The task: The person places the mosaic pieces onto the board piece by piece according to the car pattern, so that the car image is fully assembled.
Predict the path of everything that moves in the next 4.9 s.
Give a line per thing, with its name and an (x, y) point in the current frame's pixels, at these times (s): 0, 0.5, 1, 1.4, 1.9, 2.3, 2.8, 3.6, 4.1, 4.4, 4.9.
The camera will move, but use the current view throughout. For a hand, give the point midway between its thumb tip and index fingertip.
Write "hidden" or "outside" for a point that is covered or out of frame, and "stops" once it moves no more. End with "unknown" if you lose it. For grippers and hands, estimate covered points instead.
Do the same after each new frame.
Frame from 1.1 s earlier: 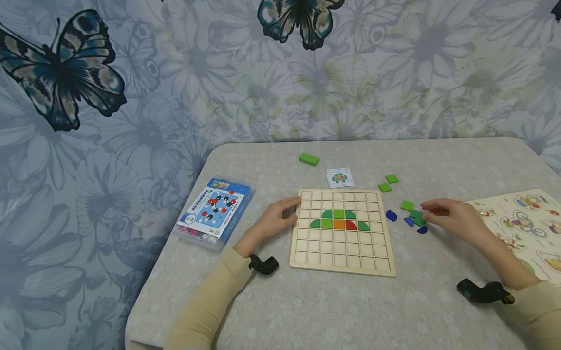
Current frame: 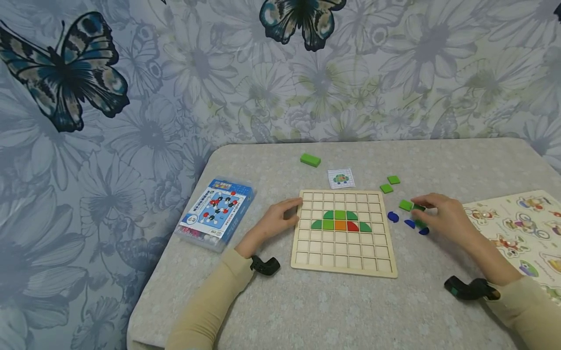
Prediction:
dark green quarter-circle tile: (419, 210) (417, 210) (414, 210) (413, 210) (388, 193) (325, 218) (315, 231) stops
light green square tile: (406, 205) (406, 205) (406, 205) (406, 205) (406, 205) (406, 205) (406, 205) (406, 205) (405, 205) (404, 205) (357, 219)
right hand: (404, 207) (393, 206) (399, 205) (406, 209) (381, 196) (318, 220) (306, 234) (308, 231) (387, 197) (394, 204) (350, 217)

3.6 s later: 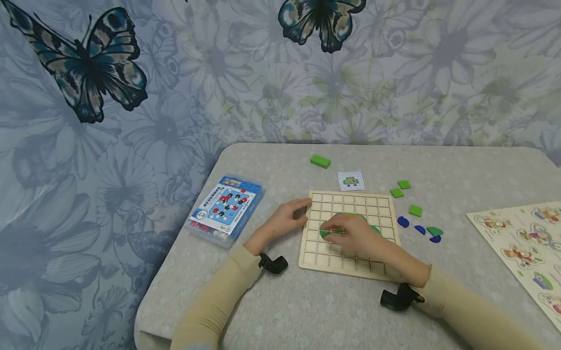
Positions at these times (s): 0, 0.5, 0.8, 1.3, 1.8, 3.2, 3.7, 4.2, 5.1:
light green square tile: (415, 210) (415, 210) (415, 210) (368, 222) (337, 234) stops
light green square tile: (397, 193) (397, 193) (397, 193) (397, 193) (397, 193) (364, 209) (349, 236) stops
right hand: (318, 231) (399, 201) (405, 208) (361, 220) (326, 235) (356, 208) (339, 236) (366, 189) (387, 186)

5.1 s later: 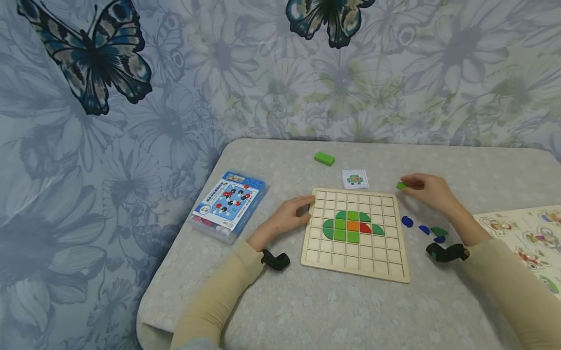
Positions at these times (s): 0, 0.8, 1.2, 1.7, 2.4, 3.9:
dark green quarter-circle tile: (439, 231) (439, 231) (439, 231) (441, 231) (443, 231) (452, 234)
light green square tile: (401, 186) (367, 238) stops
right hand: (392, 186) (358, 233) (352, 233) (374, 223) (432, 229) (437, 232)

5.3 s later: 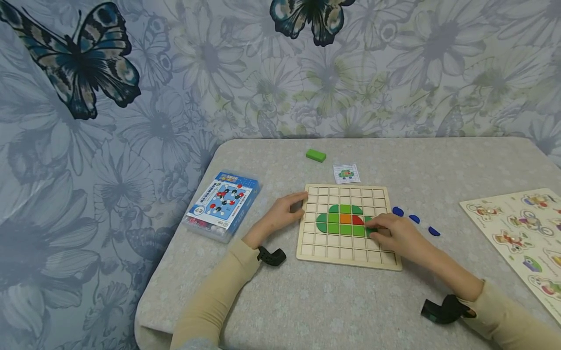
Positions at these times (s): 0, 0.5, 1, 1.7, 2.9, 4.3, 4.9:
blue semicircle tile: (399, 213) (398, 212) (397, 212) (396, 209) (355, 220) (333, 238) (333, 238)
right hand: (360, 231) (362, 227) (392, 208) (387, 208) (348, 220) (345, 213) (384, 207)

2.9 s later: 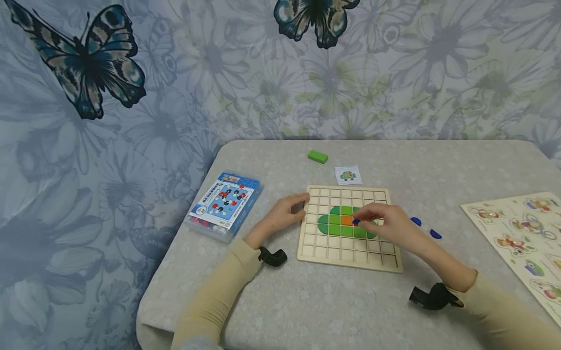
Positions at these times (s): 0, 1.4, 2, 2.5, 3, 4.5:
blue semicircle tile: (356, 222) (334, 239) stops
blue semicircle tile: hidden hidden (395, 210) (382, 205) (335, 241) (335, 244)
right hand: (349, 221) (346, 214) (386, 209) (372, 205) (320, 240) (364, 212)

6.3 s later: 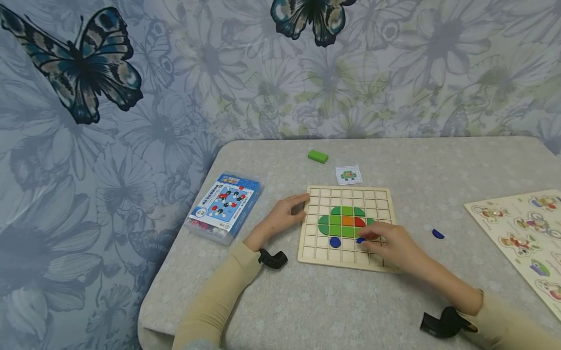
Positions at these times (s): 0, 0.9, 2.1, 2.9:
blue semicircle tile: (437, 234) (437, 234) (423, 227) (364, 250)
right hand: (353, 241) (358, 235) (410, 226) (353, 250)

